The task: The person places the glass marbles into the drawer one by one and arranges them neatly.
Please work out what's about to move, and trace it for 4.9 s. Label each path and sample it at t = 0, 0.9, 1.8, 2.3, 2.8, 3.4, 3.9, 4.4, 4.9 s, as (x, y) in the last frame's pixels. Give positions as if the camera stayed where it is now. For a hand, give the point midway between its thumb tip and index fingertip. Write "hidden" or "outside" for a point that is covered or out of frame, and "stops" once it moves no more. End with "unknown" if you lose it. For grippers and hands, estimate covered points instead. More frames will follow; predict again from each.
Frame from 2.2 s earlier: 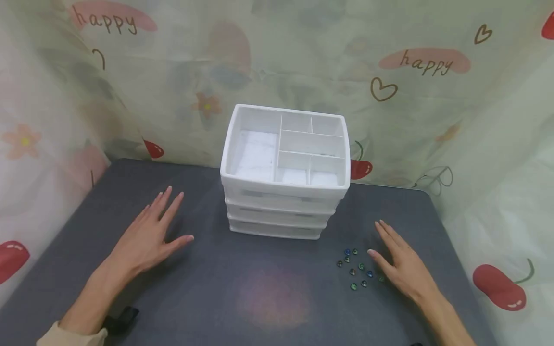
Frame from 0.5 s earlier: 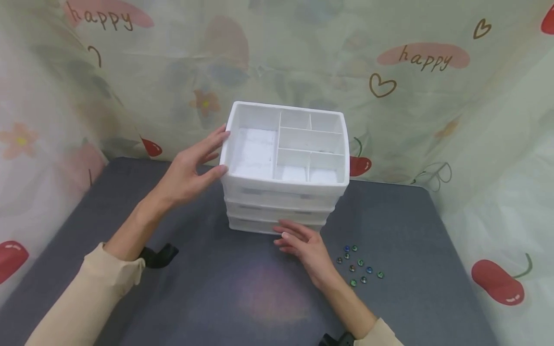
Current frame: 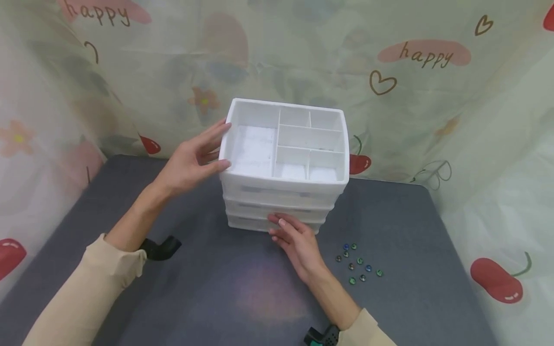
clear plastic drawer: (273, 222) (276, 221) (275, 230) (274, 236) (275, 240) stops
right hand: (278, 215) (276, 221) (274, 240) (274, 251) (274, 257) (277, 269) (305, 275) (328, 275) (354, 264)

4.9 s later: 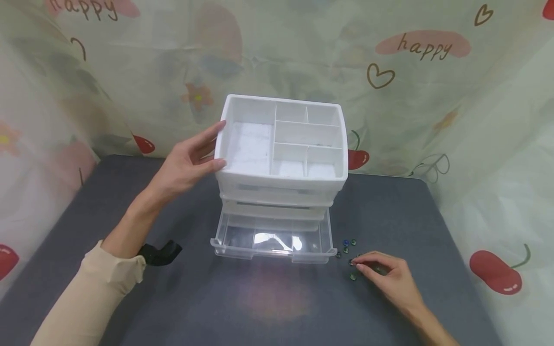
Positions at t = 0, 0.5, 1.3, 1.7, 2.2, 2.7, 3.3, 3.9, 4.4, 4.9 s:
green glass marble: hidden hidden (380, 268) (380, 267) (378, 256) (366, 245) (349, 236) (317, 226) (295, 219) (276, 215)
right hand: (353, 261) (373, 256) (373, 263) (374, 262) (370, 253) (360, 244) (345, 235) (313, 227) (294, 221) (275, 217)

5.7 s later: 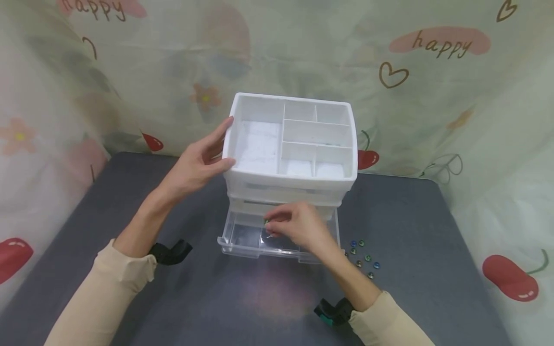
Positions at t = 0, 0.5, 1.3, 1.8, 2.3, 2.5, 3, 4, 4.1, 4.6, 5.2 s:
green glass marble: (267, 221) (263, 221) (228, 247) stops
right hand: (266, 222) (263, 223) (261, 227) (268, 226) (288, 225) (300, 224) (330, 222) (362, 234) (365, 237) (374, 251) (377, 263)

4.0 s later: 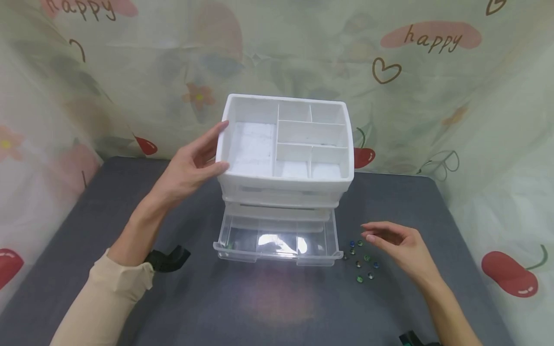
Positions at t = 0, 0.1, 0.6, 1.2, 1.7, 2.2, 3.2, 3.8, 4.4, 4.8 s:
blue glass marble: (376, 265) (376, 265) (376, 265) (376, 265) (377, 265) (376, 263) (379, 247) (366, 237) (348, 227) (328, 220)
right hand: (361, 230) (364, 233) (373, 246) (376, 258) (371, 259) (370, 258) (373, 245) (360, 236) (344, 227) (328, 221)

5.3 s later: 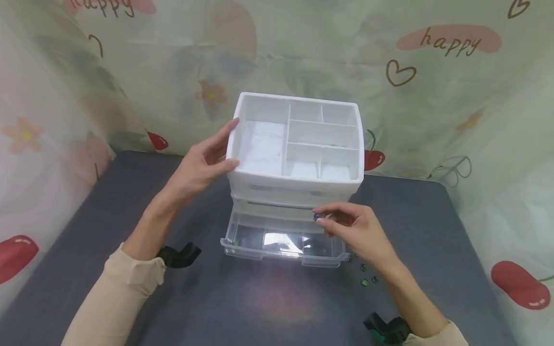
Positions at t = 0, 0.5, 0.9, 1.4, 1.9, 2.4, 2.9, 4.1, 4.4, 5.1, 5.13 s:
blue glass marble: (317, 216) (295, 209) (282, 208) (271, 217) (266, 225) (265, 233) (255, 246) stops
right hand: (316, 217) (295, 212) (280, 210) (271, 218) (266, 226) (264, 231) (266, 229) (320, 215) (338, 219) (362, 233) (363, 234)

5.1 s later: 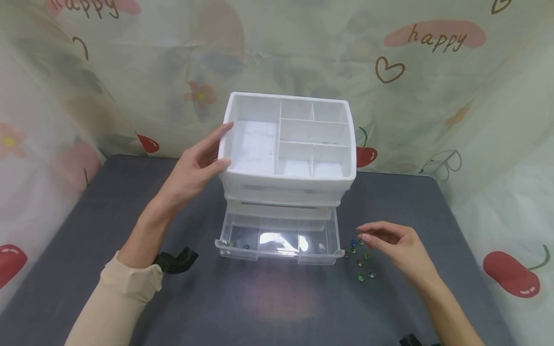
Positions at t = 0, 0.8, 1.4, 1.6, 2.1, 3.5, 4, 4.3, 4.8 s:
dark green glass marble: (371, 275) (371, 275) (371, 275) (371, 275) (372, 274) (365, 253) (360, 234) (353, 230) (331, 222)
right hand: (357, 231) (374, 256) (373, 267) (370, 269) (366, 269) (360, 252) (356, 235) (351, 231) (329, 225)

